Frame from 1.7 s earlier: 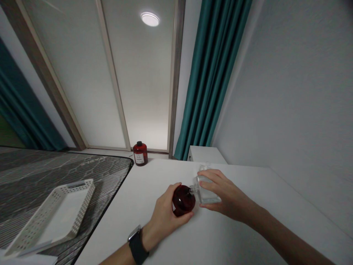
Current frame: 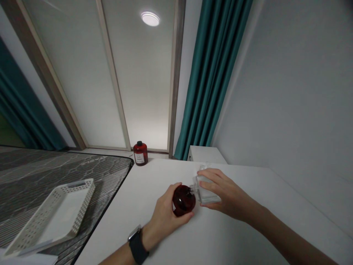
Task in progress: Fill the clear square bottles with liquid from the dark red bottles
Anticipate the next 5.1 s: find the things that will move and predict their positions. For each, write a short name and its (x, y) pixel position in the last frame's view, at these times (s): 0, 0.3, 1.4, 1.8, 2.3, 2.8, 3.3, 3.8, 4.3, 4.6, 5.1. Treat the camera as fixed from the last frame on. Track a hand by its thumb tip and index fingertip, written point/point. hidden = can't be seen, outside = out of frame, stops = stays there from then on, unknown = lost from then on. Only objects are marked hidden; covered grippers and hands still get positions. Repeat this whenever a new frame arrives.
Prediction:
right hand: (202, 202)/(197, 186) (202, 202)/(197, 186) (202, 199)/(195, 185) (202, 198)/(195, 184) (202, 198)/(194, 180) (203, 195)/(195, 175) (203, 195)/(194, 176) (202, 198)/(194, 178) (202, 194)/(194, 178) stops

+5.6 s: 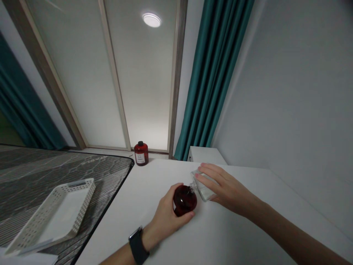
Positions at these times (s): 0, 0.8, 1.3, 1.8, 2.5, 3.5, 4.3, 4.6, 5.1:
clear square bottle: (205, 184) (205, 183) (205, 183) (205, 182) (204, 181) (202, 180) stops
right hand: (204, 193)/(195, 178) (206, 189)/(195, 179) (205, 189)/(195, 178) (207, 187)/(195, 179) (207, 184)/(195, 179) (206, 183)/(193, 178) (204, 181)/(192, 177) stops

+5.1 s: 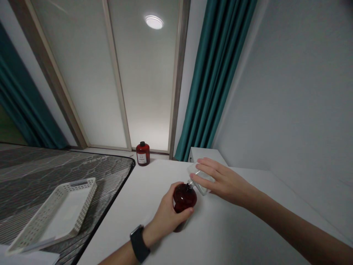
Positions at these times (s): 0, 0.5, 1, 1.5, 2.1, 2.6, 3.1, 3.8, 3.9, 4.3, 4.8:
clear square bottle: (201, 178) (201, 178) (200, 177) (200, 177) (205, 182) (203, 189) (202, 191) (201, 164) (196, 161) (186, 160) (189, 163)
left hand: (190, 209)/(185, 185) (190, 209)/(185, 185) (190, 209)/(185, 185) (191, 210)/(184, 185) (190, 210)/(184, 185) (188, 203)/(182, 182) (190, 208)/(185, 183) (172, 173)/(172, 165) (174, 168)/(174, 161) (180, 163)/(176, 154) (183, 169)/(184, 153)
right hand: (205, 180)/(193, 178) (206, 179)/(192, 178) (205, 178)/(192, 179) (204, 182)/(192, 173) (202, 192)/(201, 167) (203, 192)/(206, 180) (201, 193)/(204, 182) (199, 171)/(205, 157) (194, 168)/(200, 152) (189, 167)/(191, 150) (194, 167)/(193, 160)

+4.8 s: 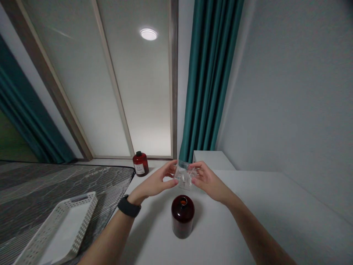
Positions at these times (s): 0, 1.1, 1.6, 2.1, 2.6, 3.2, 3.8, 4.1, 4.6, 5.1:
uncapped dark red bottle: (183, 216) (185, 196) stops
clear square bottle: (185, 174) (172, 162) (178, 164) (182, 167) (182, 168) (185, 168) (186, 169) stops
left hand: (179, 181)/(180, 162) (169, 170)/(168, 156) (174, 172)/(172, 156) (178, 176)/(178, 155) (178, 177)/(180, 156) (180, 178)/(184, 156) (180, 178)/(185, 157) (180, 180)/(185, 158) (178, 178)/(182, 157) (177, 178)/(181, 160)
right hand: (190, 178)/(190, 169) (189, 206)/(180, 183) (197, 172)/(193, 162) (190, 174)/(188, 163) (191, 177)/(191, 164) (194, 177)/(190, 157) (196, 178)/(191, 157) (197, 178)/(191, 158) stops

